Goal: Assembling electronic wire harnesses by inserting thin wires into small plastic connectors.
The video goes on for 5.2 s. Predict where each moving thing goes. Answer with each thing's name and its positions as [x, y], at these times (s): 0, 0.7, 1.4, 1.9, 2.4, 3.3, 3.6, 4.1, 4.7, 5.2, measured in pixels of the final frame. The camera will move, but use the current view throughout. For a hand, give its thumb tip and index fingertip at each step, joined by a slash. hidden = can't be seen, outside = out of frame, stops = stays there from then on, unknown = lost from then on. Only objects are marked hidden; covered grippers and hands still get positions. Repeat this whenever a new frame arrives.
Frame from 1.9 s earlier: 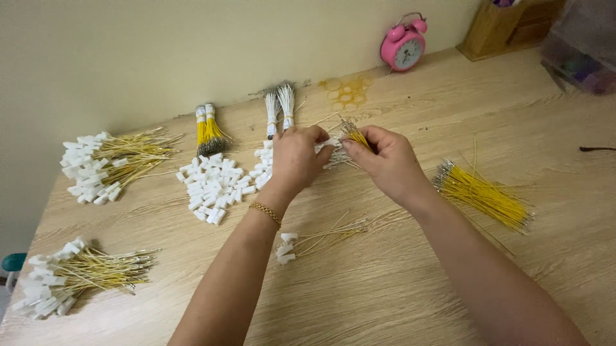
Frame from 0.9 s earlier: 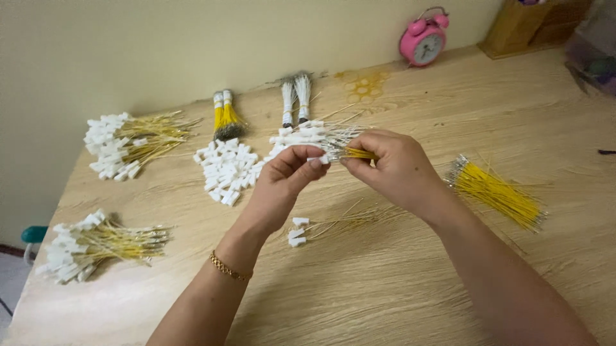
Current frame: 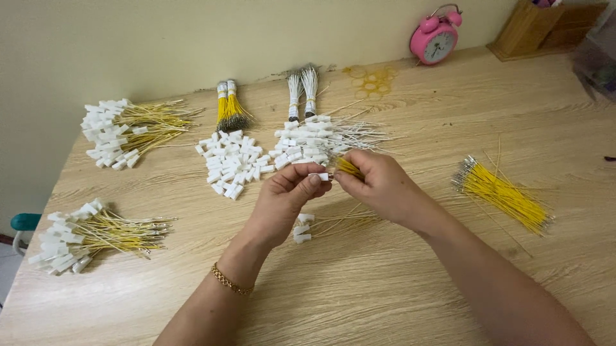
small bunch of yellow wires: [347, 166] [377, 130] [372, 142] [361, 151] [354, 159] [362, 154] [362, 155] [354, 157] [350, 151] [386, 122]
white connector with white wire: [321, 177] [304, 213] stops
white connector with white wire: hidden hidden [292, 140] [325, 160] [331, 162] [326, 164] [328, 163] [332, 168] [324, 181] [328, 215]
left hand: [316, 177]/[323, 171] [306, 205]/[312, 202] [291, 143]/[291, 136] [321, 163]/[326, 157] [324, 161]/[327, 161] [317, 161]/[327, 158] [316, 160]/[326, 157] [323, 166]/[331, 162] [317, 181]/[322, 177] [284, 141]/[281, 131]
right hand: [336, 176]/[342, 178] [363, 141]/[352, 147] [356, 150]/[357, 153] [343, 162]/[348, 162] [340, 168]/[347, 166] [346, 162]/[347, 163] [346, 164]/[347, 161] [343, 169]/[343, 167] [343, 161]/[344, 169] [377, 129]/[374, 126]

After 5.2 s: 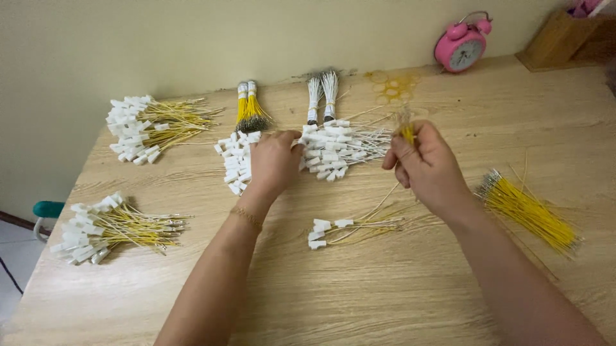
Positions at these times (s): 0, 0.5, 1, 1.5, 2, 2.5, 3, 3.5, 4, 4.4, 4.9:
small bunch of yellow wires: [407, 132] [393, 143] [396, 153] [371, 170] [369, 174] [361, 175] [359, 172] [386, 144] [387, 156] [377, 165] [372, 162]
white connector with white wire: hidden [302, 140] [312, 135] [339, 182] [342, 184] [345, 184] [344, 190] [329, 215] stops
white connector with white wire: hidden hidden hidden hidden hidden hidden hidden hidden [314, 149] [347, 169] [348, 169]
left hand: [301, 146]/[298, 136] [306, 140]/[300, 136] [307, 143]/[305, 134] [331, 181]/[338, 174] [331, 181]/[339, 175] [333, 182]/[340, 177] [335, 195]/[340, 192] [311, 159]/[305, 148] [318, 155]/[314, 146] [342, 173]/[347, 169] [344, 171]/[347, 176]
right hand: [398, 139]/[394, 135] [381, 151]/[378, 152] [375, 160]/[372, 158] [360, 180]/[364, 178] [357, 185]/[363, 186] [352, 183]/[361, 186] [354, 185]/[354, 190] [381, 150]/[377, 156] [370, 163]/[369, 165] [360, 175]/[361, 175] [360, 165]/[358, 173]

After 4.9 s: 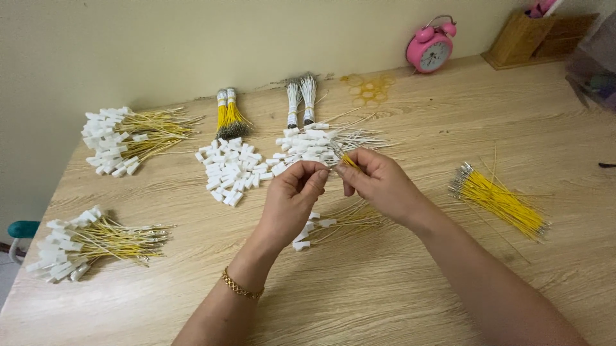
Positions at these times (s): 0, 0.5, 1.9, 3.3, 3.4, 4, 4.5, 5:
small bunch of yellow wires: [350, 162] [354, 166] [349, 166] [370, 141] [365, 147] [350, 164] [345, 173] [344, 175]
white connector with white wire: [327, 170] [323, 170] [325, 177] [303, 227] stops
white connector with white wire: hidden hidden hidden hidden [280, 154] [299, 176] [316, 182] [316, 183]
left hand: [324, 173]/[328, 177] [318, 172]/[321, 169] [313, 173]/[321, 173] [278, 158]/[279, 154] [279, 158]/[279, 155] [299, 180]/[300, 170] [308, 183]/[313, 176] [309, 184]/[314, 177]
right hand: [339, 166]/[338, 174] [338, 175]/[336, 175] [339, 178]/[341, 178] [358, 149]/[359, 155] [352, 155]/[350, 157] [334, 176]/[335, 171] [336, 183]/[342, 181] [334, 185]/[335, 185]

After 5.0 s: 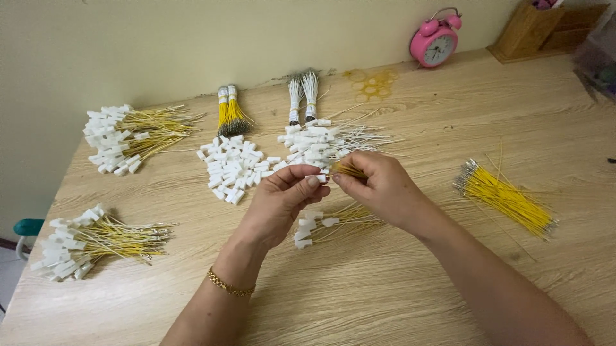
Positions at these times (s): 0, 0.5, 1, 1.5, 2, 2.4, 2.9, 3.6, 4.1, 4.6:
small bunch of yellow wires: [347, 170] [341, 175] [362, 133] [363, 144] [358, 146] [357, 151] [351, 155] [348, 161] [348, 162] [339, 168]
white connector with white wire: [319, 179] [324, 186] [305, 200] stops
white connector with white wire: hidden hidden hidden hidden hidden [284, 155] [287, 136] [321, 171] [317, 172] [326, 187]
left hand: [312, 180]/[317, 173] [322, 185]/[325, 180] [277, 174]/[279, 166] [281, 170]/[275, 166] [277, 162]/[276, 161] [279, 155]/[283, 153] [285, 145]/[285, 137] [310, 171]/[319, 162] [309, 172]/[318, 163] [318, 188]/[324, 181]
right hand: [337, 180]/[339, 180] [336, 185]/[336, 183] [361, 142]/[354, 137] [352, 152]/[349, 150] [348, 155]/[345, 158] [346, 161]/[344, 162] [342, 165]/[339, 162] [340, 171]/[343, 167] [337, 173]/[343, 174] [339, 179]/[343, 189]

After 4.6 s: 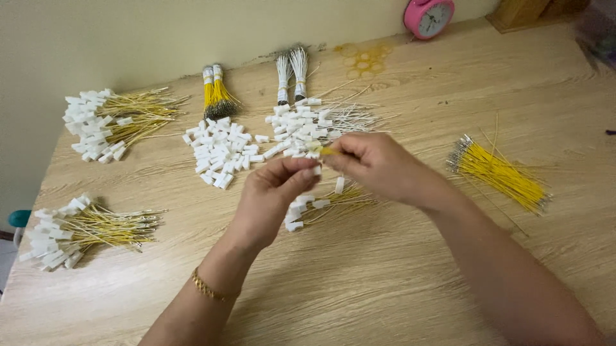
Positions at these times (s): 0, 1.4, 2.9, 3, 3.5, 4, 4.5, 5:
small bunch of yellow wires: [329, 151] [331, 152] [329, 158] [325, 162] [362, 92] [359, 111] [356, 129] [316, 156]
white connector with white wire: hidden [304, 159] [309, 168] [308, 172] [298, 187] stops
white connector with white wire: hidden hidden hidden hidden hidden [319, 118] [306, 136] [299, 166]
left hand: [307, 172]/[314, 165] [298, 163]/[305, 156] [302, 168]/[309, 162] [301, 171]/[308, 167] [298, 190]/[297, 179] [322, 123]/[319, 117] [311, 138]/[314, 125] [288, 163]/[295, 160]
right hand: [330, 163]/[335, 173] [323, 163]/[325, 163] [323, 168]/[322, 167] [319, 172]/[321, 172] [364, 97]/[362, 105] [352, 118]/[351, 124] [342, 137]/[339, 137] [299, 165]/[302, 164]

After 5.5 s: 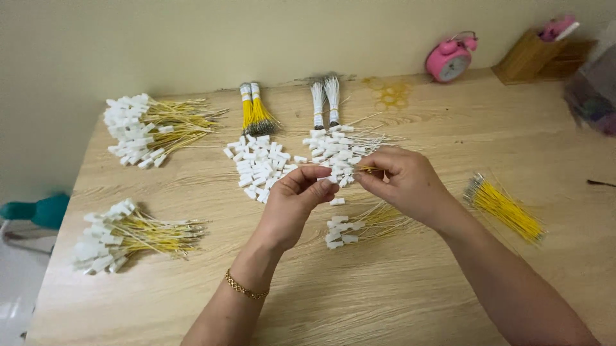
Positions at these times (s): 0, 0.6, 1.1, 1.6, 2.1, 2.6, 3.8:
small bunch of yellow wires: [367, 169] [372, 180] [357, 188] [369, 164] [366, 150] [351, 160] [352, 186]
white connector with white wire: [328, 180] [341, 188] [341, 196] [331, 199] [331, 199] [331, 199] hidden
white connector with white wire: [299, 160] [299, 160] [299, 160] [295, 155] [283, 136] [319, 166] [336, 192]
left hand: [326, 182]/[329, 173] [338, 187]/[344, 181] [338, 194]/[341, 188] [292, 155]/[290, 150] [281, 138]/[285, 135] [303, 155]/[316, 160] [324, 179]/[332, 184]
right hand: [356, 179]/[358, 173] [366, 188]/[364, 186] [356, 198]/[360, 199] [368, 169]/[360, 163] [356, 157]/[352, 158] [344, 168]/[347, 168] [349, 193]/[351, 189]

